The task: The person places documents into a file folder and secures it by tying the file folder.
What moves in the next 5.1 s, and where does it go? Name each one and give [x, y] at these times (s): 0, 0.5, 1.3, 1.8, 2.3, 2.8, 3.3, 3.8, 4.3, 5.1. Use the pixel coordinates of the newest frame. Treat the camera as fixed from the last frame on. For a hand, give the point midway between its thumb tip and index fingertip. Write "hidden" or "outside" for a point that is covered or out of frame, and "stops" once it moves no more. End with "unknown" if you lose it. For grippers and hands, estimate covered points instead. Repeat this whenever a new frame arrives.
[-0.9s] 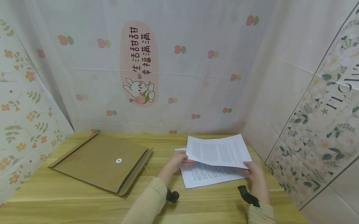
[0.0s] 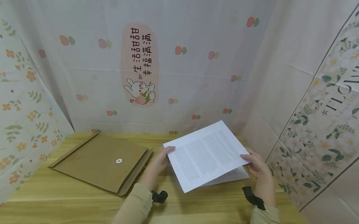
white printed document: [206, 156] [202, 157] [181, 132] [177, 129] [176, 129] [169, 144] [173, 151] [173, 152] [176, 157] [176, 168]
left hand: [179, 148] [174, 150] [159, 146] [159, 148] [159, 149] [147, 149] [133, 150] [132, 154] [133, 159] [129, 178]
right hand: [241, 152] [238, 148] [198, 151] [185, 157] [190, 158] [197, 163] [206, 164] [208, 158] [207, 165] [209, 172]

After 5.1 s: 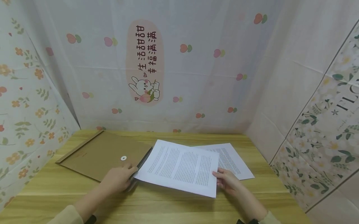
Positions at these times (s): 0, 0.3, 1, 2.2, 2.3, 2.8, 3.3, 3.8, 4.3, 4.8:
white printed document: [179, 167] [179, 167] [172, 170] [155, 165] [152, 165] [146, 165] [141, 165] [140, 166] [139, 164] [138, 162]
right hand: [213, 172] [212, 173] [205, 174] [188, 167] [186, 168] [175, 169] [166, 165] [156, 164] [150, 163] [150, 159]

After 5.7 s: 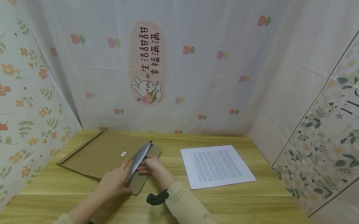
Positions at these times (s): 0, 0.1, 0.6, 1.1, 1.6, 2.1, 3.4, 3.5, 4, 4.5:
left hand: [133, 177] [132, 177] [133, 179] [138, 181] [149, 171] [163, 161] [179, 158] [179, 158] [182, 158] [183, 160]
right hand: [145, 161] [145, 162] [146, 162] [158, 160] [178, 155] [203, 151] [249, 161] stops

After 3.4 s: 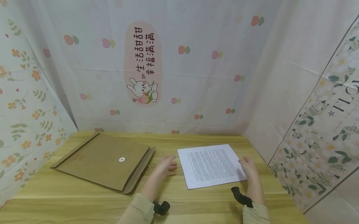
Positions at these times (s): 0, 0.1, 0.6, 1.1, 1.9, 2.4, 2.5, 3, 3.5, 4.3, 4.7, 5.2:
white printed document: [213, 165] [213, 165] [212, 165] [211, 167] [210, 150] [203, 143] [200, 142] [185, 144] [178, 146] [180, 155] [180, 158] [181, 158]
left hand: [175, 158] [176, 158] [179, 158] [180, 160] [179, 153] [175, 149] [171, 148] [154, 147] [142, 148] [134, 170] [133, 169] [127, 171]

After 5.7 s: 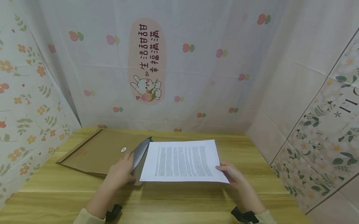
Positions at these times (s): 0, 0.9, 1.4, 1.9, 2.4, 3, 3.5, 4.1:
white printed document: [182, 161] [173, 158] [161, 163] [155, 162] [148, 160] [144, 159] [145, 158] [144, 155]
right hand: [214, 166] [205, 165] [194, 168] [188, 170] [173, 168] [159, 163] [154, 160] [147, 158]

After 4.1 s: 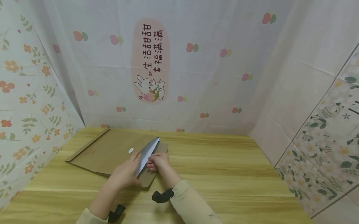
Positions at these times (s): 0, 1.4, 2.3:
left hand: [142, 170] [146, 173] [132, 163]
right hand: [150, 158] [153, 158] [167, 155]

